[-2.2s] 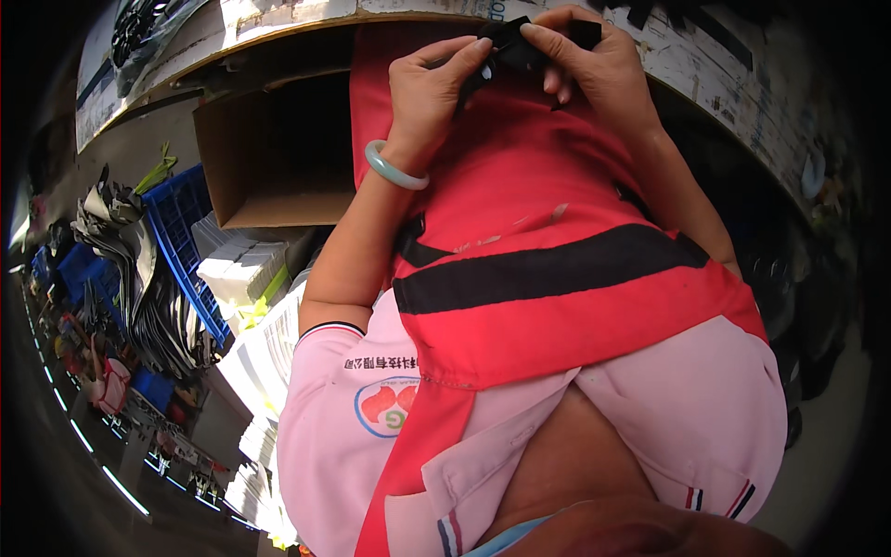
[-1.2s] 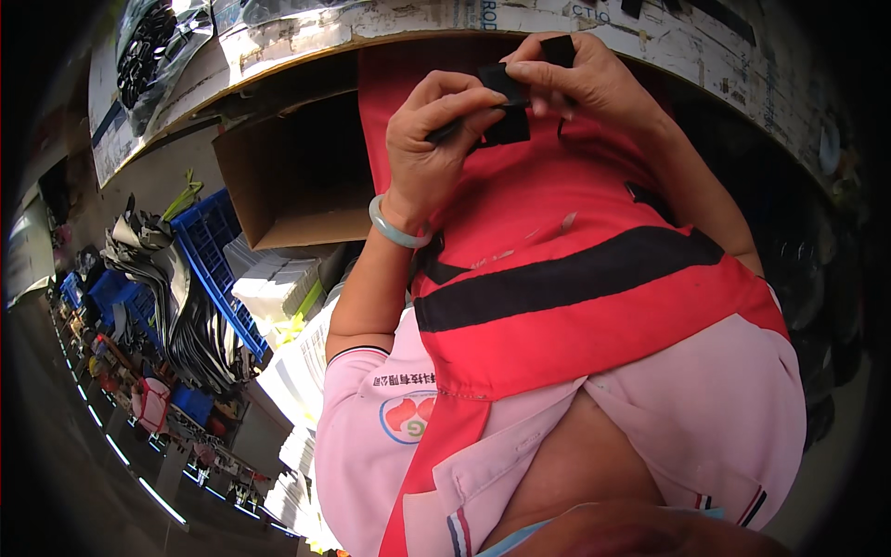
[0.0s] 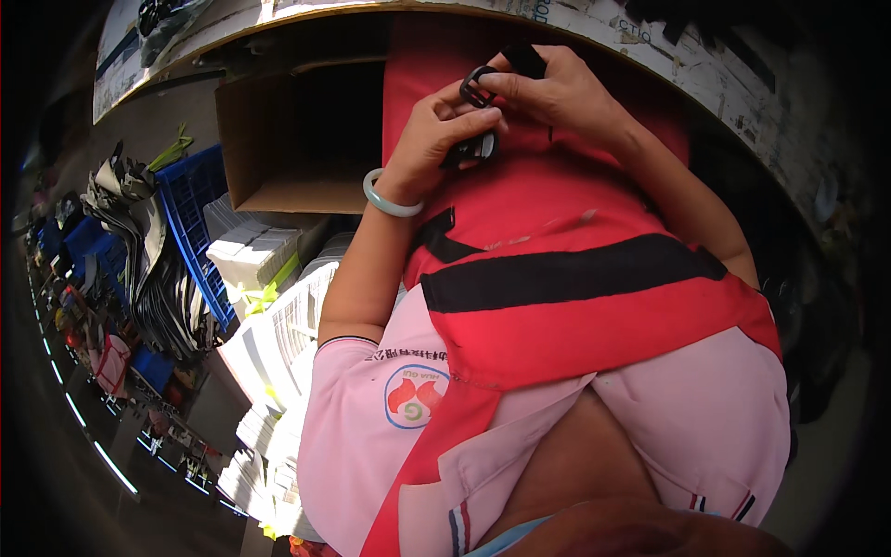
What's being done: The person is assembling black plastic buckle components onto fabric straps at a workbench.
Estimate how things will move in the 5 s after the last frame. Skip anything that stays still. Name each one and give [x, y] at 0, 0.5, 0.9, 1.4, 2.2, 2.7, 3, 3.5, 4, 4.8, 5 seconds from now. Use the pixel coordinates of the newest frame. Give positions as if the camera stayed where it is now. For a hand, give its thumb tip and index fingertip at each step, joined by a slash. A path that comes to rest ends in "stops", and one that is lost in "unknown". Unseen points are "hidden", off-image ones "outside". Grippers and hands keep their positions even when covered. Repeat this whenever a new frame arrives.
black fabric strap: [526, 61] [531, 79] [535, 93] [536, 85] [552, 103] [553, 120] [535, 76] [530, 94] [521, 115] [392, 115] hidden
black plastic buckle: [477, 86] [469, 68] [495, 62] [506, 59] [514, 60] [515, 63] [511, 60] [517, 65] [522, 105] [392, 138] hidden
handful of black plastic buckles: [472, 148] [458, 115] [486, 112] [498, 111] [486, 91] [490, 113] [485, 113] [472, 93] [466, 117] [351, 163] [293, 167]
left hand: [488, 115]/[499, 86] [475, 77]/[481, 67] [497, 76]/[497, 72] [508, 76]/[506, 70] [517, 83]/[512, 70] [492, 66]/[517, 75] [496, 65]/[508, 64] [513, 79]/[510, 62] [513, 115]/[520, 97] [374, 140]/[375, 121] [272, 142]/[282, 125]
right hand: [484, 81]/[487, 90] [518, 51]/[519, 61] [526, 56]/[517, 59] [528, 57]/[529, 47] [529, 65]/[519, 59] [528, 79]/[515, 67] [564, 69]/[540, 53] [533, 82]/[533, 61] [537, 93]/[528, 97] [506, 111]/[502, 97] [606, 6]/outside

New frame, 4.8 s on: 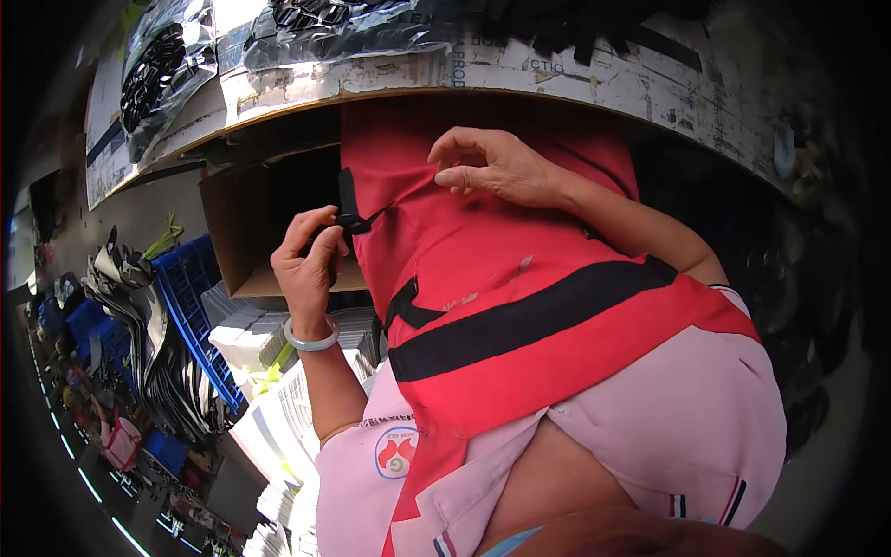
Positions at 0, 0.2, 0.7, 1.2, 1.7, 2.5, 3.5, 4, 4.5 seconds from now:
black fabric strap: hidden hidden [512, 56] [486, 63] [470, 98] [471, 158] [452, 121] [454, 151] [458, 173]
black plastic buckle: hidden hidden [372, 170] [414, 153] [433, 139] [429, 120] [426, 110] [441, 125] [461, 165]
handful of black plastic buckles: [320, 251] [274, 259] [384, 213] [410, 200] [420, 191] [397, 158] [422, 173] [396, 166] hidden
left hand: [337, 227]/[335, 210] [251, 237]/[258, 221] [383, 168]/[385, 149] [410, 151]/[423, 157] [424, 143]/[438, 149] [427, 136]/[424, 127] [428, 126]/[428, 114] [431, 143]/[429, 121] [433, 174]/[449, 161]
right hand: [443, 179]/[440, 166] [510, 52]/[503, 39] [532, 81]/[520, 61] [494, 21]/[522, 17] [473, 106]/[460, 97] [453, 129]/[453, 144] [469, 107]/[462, 97] [457, 134]/[451, 113] [465, 144]/[462, 147]

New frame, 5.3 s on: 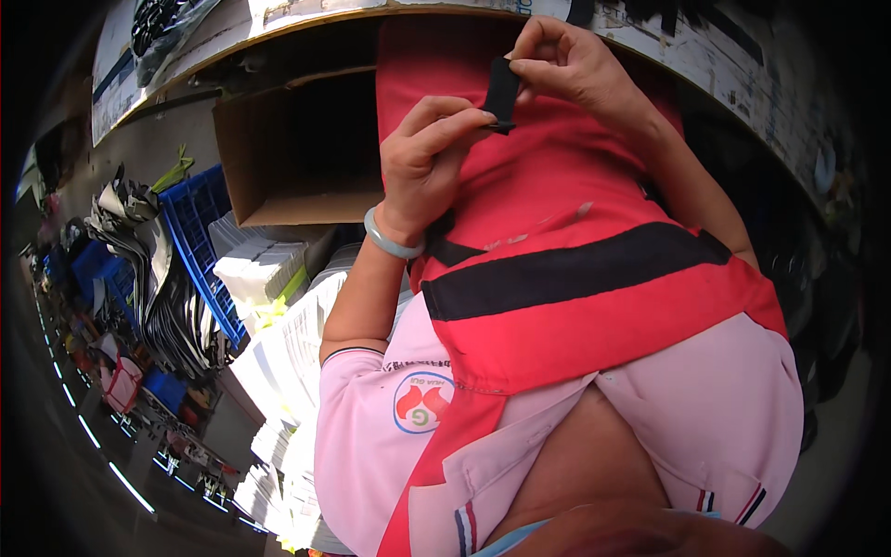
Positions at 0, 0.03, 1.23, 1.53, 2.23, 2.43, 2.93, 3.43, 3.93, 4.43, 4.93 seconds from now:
black fabric strap: hidden hidden hidden outside [541, 96] [540, 89] [523, 80] [521, 80] [498, 69] [505, 97] [514, 103]
black plastic buckle: hidden hidden [444, 74] [468, 57] [491, 46] [489, 56] [488, 57] [498, 52] [488, 47] [507, 77] [511, 91]
handful of black plastic buckles: hidden hidden [441, 114] [453, 90] [464, 87] [463, 99] [478, 116] [456, 84] [464, 101] [448, 103] [452, 110]
left hand: [463, 132]/[488, 118] [462, 133]/[484, 119] [443, 69]/[454, 66] [478, 69]/[477, 66] [489, 72]/[486, 58] [485, 79]/[486, 61] [483, 66]/[500, 68] [495, 66]/[494, 53] [484, 65]/[478, 48] [489, 87]/[495, 72] [498, 100]/[506, 85]
right hand: [515, 64]/[516, 62] [509, 66]/[509, 65] [550, 60]/[543, 49] [574, 15]/[563, 2] [512, 44]/[502, 53] [511, 43]/[496, 50] [512, 57]/[499, 43] [517, 59]/[515, 44] [509, 57]/[508, 32] [514, 63]/[506, 72] [512, 67]/[513, 59]

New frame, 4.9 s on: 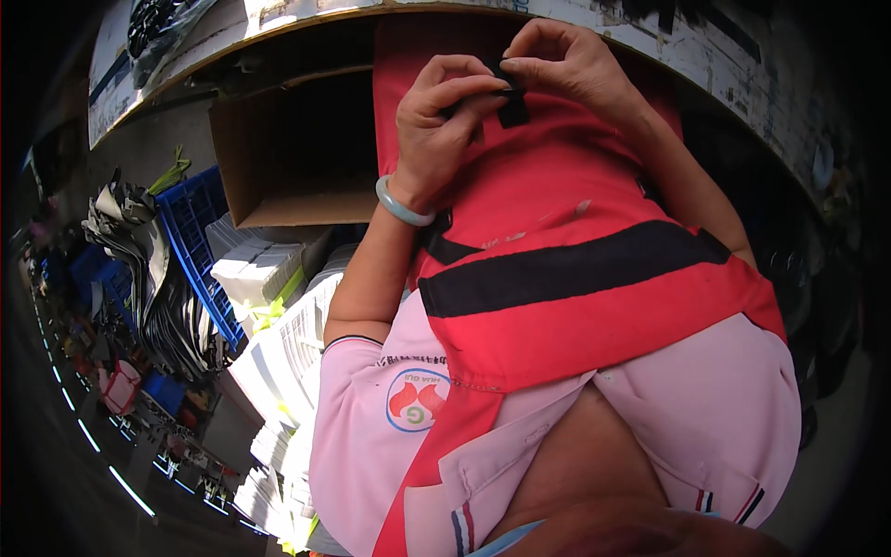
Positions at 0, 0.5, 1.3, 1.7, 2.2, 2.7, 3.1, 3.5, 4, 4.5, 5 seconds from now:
black fabric strap: [511, 104] [291, 150] hidden hidden hidden hidden hidden hidden hidden hidden hidden
black fabric strap: hidden outside [506, 97] [507, 91] [537, 105] [540, 93] [542, 95] [543, 91] [508, 53] [504, 63] [498, 80]
black plastic buckle: [508, 92] [292, 130] hidden hidden hidden hidden hidden hidden hidden hidden hidden
black plastic buckle: hidden hidden [468, 82] [468, 85] [470, 75] [485, 56] [488, 55] [489, 56] [480, 40] [495, 44] [496, 59]
handful of black plastic buckles: [448, 111] [285, 188] [481, 131] [473, 125] [463, 122] [482, 114] [477, 108] [472, 102] [465, 93] [464, 103] hidden
left hand: [495, 101]/[503, 86] [265, 154]/[268, 139] [490, 99]/[483, 69] [475, 92]/[487, 63] [474, 75]/[484, 81] [489, 73]/[495, 63] [484, 70]/[481, 56] [486, 80]/[484, 60] [469, 47]/[482, 44] [480, 67]/[483, 51] [479, 76]/[486, 63]
right hand: [509, 68]/[510, 60] outside [491, 77]/[473, 75] [493, 74]/[476, 82] [512, 85]/[514, 87] [505, 53]/[505, 63] [505, 47]/[501, 54] [500, 45]/[492, 51] [525, 42]/[511, 31] [511, 41]/[498, 39] [512, 59]/[492, 53]

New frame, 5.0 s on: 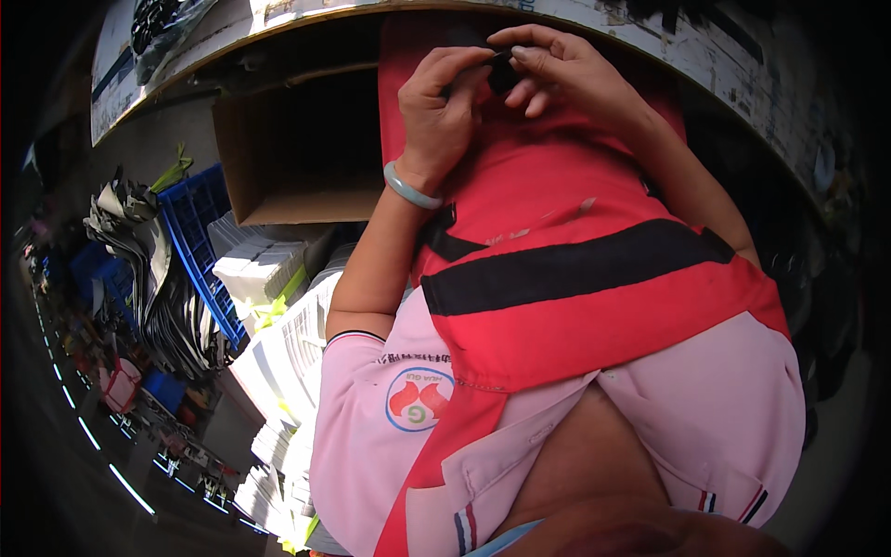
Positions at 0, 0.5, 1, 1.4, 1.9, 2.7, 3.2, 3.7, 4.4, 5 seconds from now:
black fabric strap: [503, 77] [498, 63] [452, 100] hidden hidden hidden hidden hidden hidden hidden
black fabric strap: hidden hidden hidden outside outside [556, 103] [561, 88] [550, 87] [507, 45] [520, 68]
black plastic buckle: [500, 56] [503, 86] [440, 126] hidden hidden hidden hidden hidden hidden hidden
black plastic buckle: hidden hidden hidden hidden [474, 76] [490, 48] [499, 45] [500, 51] [487, 34] [503, 43]
handful of black plastic buckles: hidden hidden hidden [355, 133] [461, 109] [463, 77] [472, 79] [472, 96] [474, 82] hidden
left hand: [483, 72]/[490, 59] [483, 89]/[494, 77] [414, 129]/[421, 113] [354, 124]/[348, 101] [461, 57]/[479, 38] [495, 65]/[494, 57] [497, 64]/[496, 46] [479, 55]/[493, 48] [480, 40]/[483, 30] [501, 64]/[499, 46]
right hand: [516, 56]/[496, 50] [515, 38]/[507, 41] [506, 72]/[503, 62] [592, 0]/outside outside [518, 57]/[517, 70] [520, 41]/[513, 54] [517, 45]/[503, 47] [529, 49]/[531, 54] [525, 37]/[520, 48]

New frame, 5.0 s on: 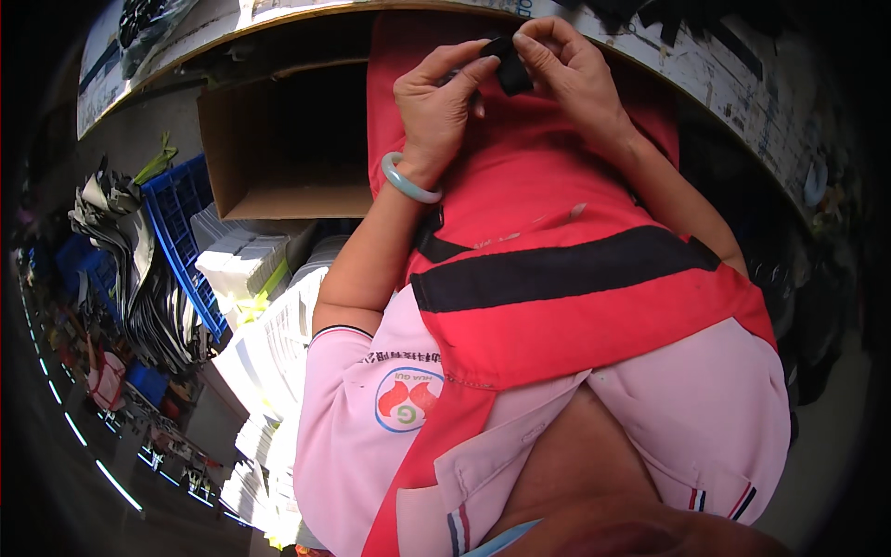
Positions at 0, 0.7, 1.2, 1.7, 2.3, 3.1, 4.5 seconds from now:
black fabric strap: [512, 74] [489, 79] hidden hidden hidden hidden hidden
black fabric strap: hidden hidden outside [513, 94] [528, 110] [523, 96] [495, 99]
black plastic buckle: [497, 47] [479, 105] hidden hidden hidden hidden hidden
black plastic buckle: hidden hidden [347, 114] [451, 70] [460, 65] [476, 65] [496, 88]
left hand: [493, 68]/[492, 49] [459, 115]/[468, 98] [361, 122]/[351, 83] [461, 86]/[469, 76] [471, 79]/[473, 62] [475, 88]/[475, 73] [479, 99]/[488, 82]
right hand: [521, 42]/[514, 52] [508, 64]/[515, 51] outside [492, 70]/[481, 59] [487, 68]/[488, 80] [489, 52]/[479, 44] [507, 66]/[499, 71]

